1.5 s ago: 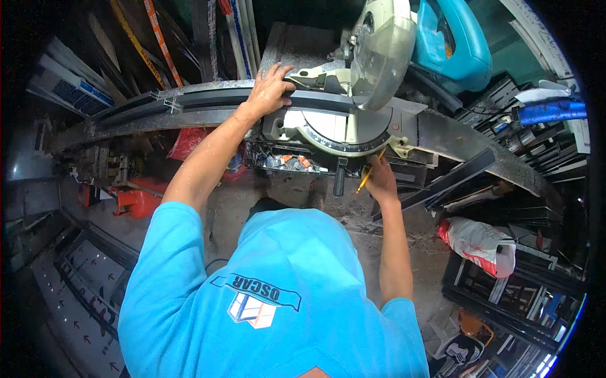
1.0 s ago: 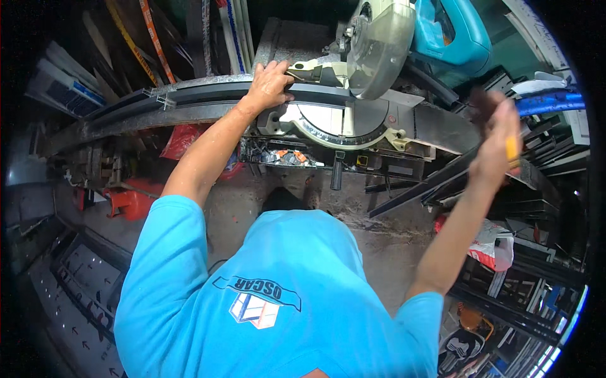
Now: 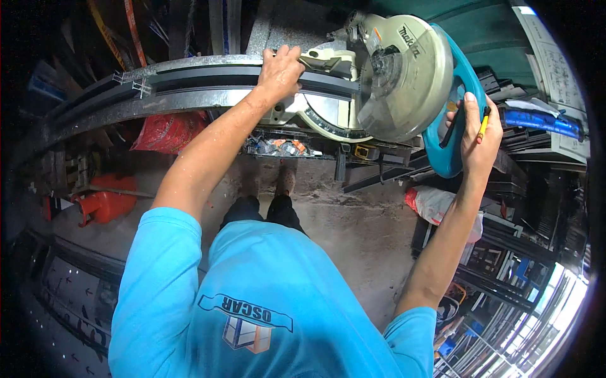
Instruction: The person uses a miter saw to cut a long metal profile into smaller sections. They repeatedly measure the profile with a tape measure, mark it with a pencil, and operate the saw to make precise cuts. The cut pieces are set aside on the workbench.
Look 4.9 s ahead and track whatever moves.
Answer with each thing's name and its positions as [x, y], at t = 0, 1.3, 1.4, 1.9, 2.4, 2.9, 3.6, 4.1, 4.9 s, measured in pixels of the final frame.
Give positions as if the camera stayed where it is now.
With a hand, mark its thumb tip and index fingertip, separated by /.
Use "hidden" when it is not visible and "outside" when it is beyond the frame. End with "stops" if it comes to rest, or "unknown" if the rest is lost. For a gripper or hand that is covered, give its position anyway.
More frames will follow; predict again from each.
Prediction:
yellow pencil: [483, 127] [477, 124] [476, 124] [476, 127] [506, 127] [502, 123] [489, 134] stops
left hand: [297, 86]/[299, 73] [296, 85]/[298, 73] [296, 85]/[298, 73] [298, 86]/[303, 70] [294, 75]/[295, 67] stops
right hand: [469, 92]/[469, 91] [464, 92]/[466, 89] [464, 91]/[466, 89] [465, 95]/[466, 92] [493, 89]/[458, 90] [490, 87]/[459, 100] [483, 98]/[453, 111] stops

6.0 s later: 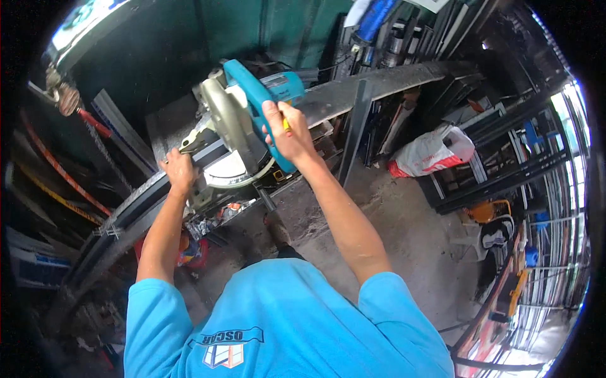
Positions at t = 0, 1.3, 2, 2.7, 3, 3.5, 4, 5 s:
yellow pencil: [286, 125] [285, 136] [286, 146] [288, 143] [292, 140] [294, 140] [295, 140] [303, 136]
dark metal profile with orange film: [170, 181] [166, 178] [166, 176] [158, 191] [161, 195] [162, 196] [163, 196] [79, 193]
left hand: [191, 169]/[186, 156] [193, 169]/[184, 159] [191, 168]/[184, 160] [184, 182]/[178, 171] [187, 184]/[181, 174] [183, 187]/[181, 177] [185, 187]/[183, 176] [58, 188]/[61, 178]
right hand: [264, 104]/[267, 120] [267, 113]/[276, 132] [269, 125]/[276, 138] [262, 132]/[274, 130] [267, 130]/[273, 129] [268, 129]/[275, 128] [268, 129]/[276, 130] [274, 125]/[277, 126]

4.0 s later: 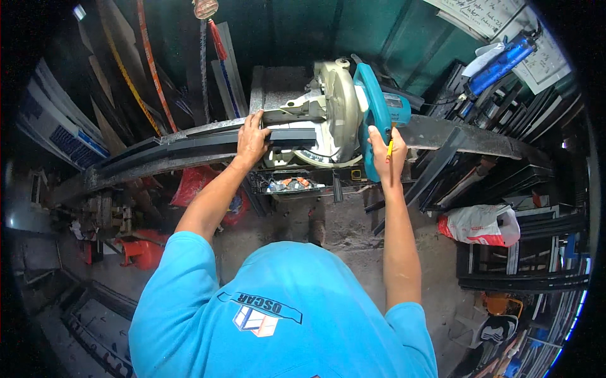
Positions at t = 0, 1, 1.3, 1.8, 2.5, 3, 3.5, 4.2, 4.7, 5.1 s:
miter saw head with teal handle: [356, 113] [359, 111] [357, 111] [357, 111] [356, 109] [357, 109] [358, 107] [363, 50] [354, 53] [354, 53]
yellow pencil: [390, 148] [398, 149] [397, 145] [398, 145] [402, 125] [403, 128] [404, 120] [426, 95] [333, 131] [331, 134]
dark metal profile with orange film: [241, 140] [171, 91] [153, 102] [156, 104] [190, 126] [217, 160] [234, 141] [232, 140] [236, 145] [236, 145]
left hand: [265, 143]/[269, 133] [153, 74]/[159, 68] [122, 101]/[136, 90] [129, 94]/[140, 90] [175, 117]/[174, 112] [240, 139]/[237, 129] [263, 138]/[263, 127] [259, 141]/[260, 120] [249, 179]/[245, 165] [260, 185]/[258, 175]
right hand: [373, 128]/[377, 132] [379, 128]/[380, 130] [378, 127]/[379, 129] [378, 125]/[380, 126] [379, 109]/[382, 114] [380, 108]/[383, 115] [379, 104]/[382, 111] [419, 59]/[411, 56] [332, 129]/[331, 119] [327, 136]/[327, 126]

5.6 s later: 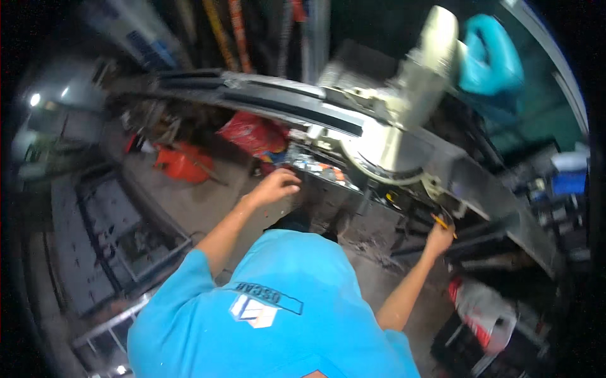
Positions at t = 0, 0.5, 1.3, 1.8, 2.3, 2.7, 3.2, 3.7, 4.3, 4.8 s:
yellow pencil: [443, 225] [446, 237] [333, 187] [217, 89] [220, 61] [223, 66] [226, 69] [228, 71] [219, 73] [228, 69]
dark metal profile with orange film: [294, 109] [294, 109] [279, 118] [172, 74] [194, 68] [199, 73] [199, 75] [204, 74] [198, 75] [203, 71]
dark metal profile: [189, 81] [189, 81] [189, 81] [189, 81] [203, 80] [205, 83] stops
left hand: [297, 191]/[298, 182] [288, 158]/[290, 148] [261, 123]/[267, 110] [184, 86]/[189, 81] [241, 82]/[236, 85] [228, 80]/[229, 81] [223, 84]/[222, 85] [212, 87]/[213, 87] [220, 86]/[217, 86] [217, 86]/[215, 86]
right hand: [440, 216]/[446, 219] [442, 230]/[449, 226] [325, 173]/[333, 167] [209, 103]/[210, 81] [212, 75]/[219, 61] [213, 76]/[223, 66] [224, 71]/[221, 72] [222, 73]/[226, 73] [208, 84]/[222, 73] [221, 79]/[228, 74]

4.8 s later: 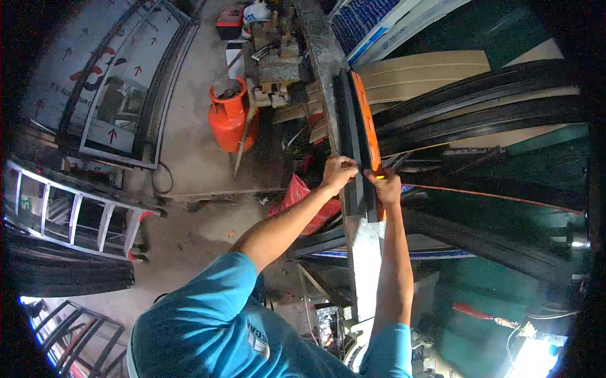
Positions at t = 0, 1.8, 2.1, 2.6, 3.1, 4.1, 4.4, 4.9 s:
yellow pencil: [382, 177] hidden hidden hidden hidden [340, 341] [349, 360] [368, 348]
dark metal profile with orange film: [369, 137] [378, 172] stops
dark metal profile: [348, 142] [360, 167] stops
long dark metal profile: hidden [320, 242] [327, 235] [322, 242] [317, 248] [353, 305] [368, 335] [376, 320]
left hand: [357, 170]/[354, 164] [232, 262]/[231, 258] [318, 239]/[320, 232] [316, 242]/[320, 236] [324, 238]/[328, 233] [304, 76]/[328, 84] [359, 218]/[364, 216] [354, 274]/[369, 249]
right hand: [367, 173]/[374, 176] [277, 305]/[273, 305] [271, 354]/[265, 353] [235, 367]/[231, 367] [249, 362]/[246, 360] [333, 337]/[353, 335] [359, 358]/[368, 355] [366, 348]/[376, 342]

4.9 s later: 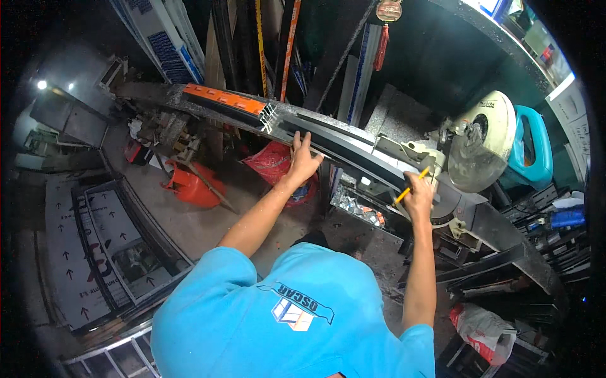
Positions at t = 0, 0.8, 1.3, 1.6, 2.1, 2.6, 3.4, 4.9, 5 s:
miter saw head with teal handle: [497, 144] [497, 144] [490, 137] [480, 131] [487, 158] [491, 168] [478, 180] [473, 181] [472, 181]
yellow pencil: [411, 186] [389, 169] hidden hidden hidden [550, 156] [532, 196] [519, 207] [517, 208]
long dark metal profile: [352, 153] [340, 143] [368, 151] [367, 151] [370, 149] [360, 149] stops
left hand: [322, 155]/[306, 132] [363, 165]/[371, 147] [387, 164]/[394, 156] [387, 163]/[392, 150] [393, 165]/[397, 153] [395, 166]/[398, 156] [393, 167]/[396, 156] stops
right hand: [411, 188]/[407, 174] [382, 165]/[386, 155] [545, 112]/[541, 115] [522, 94]/[526, 103] [529, 119]/[526, 129] [531, 145]/[519, 160] [523, 177]/[504, 189] [515, 187]/[498, 194] [513, 188]/[497, 196]

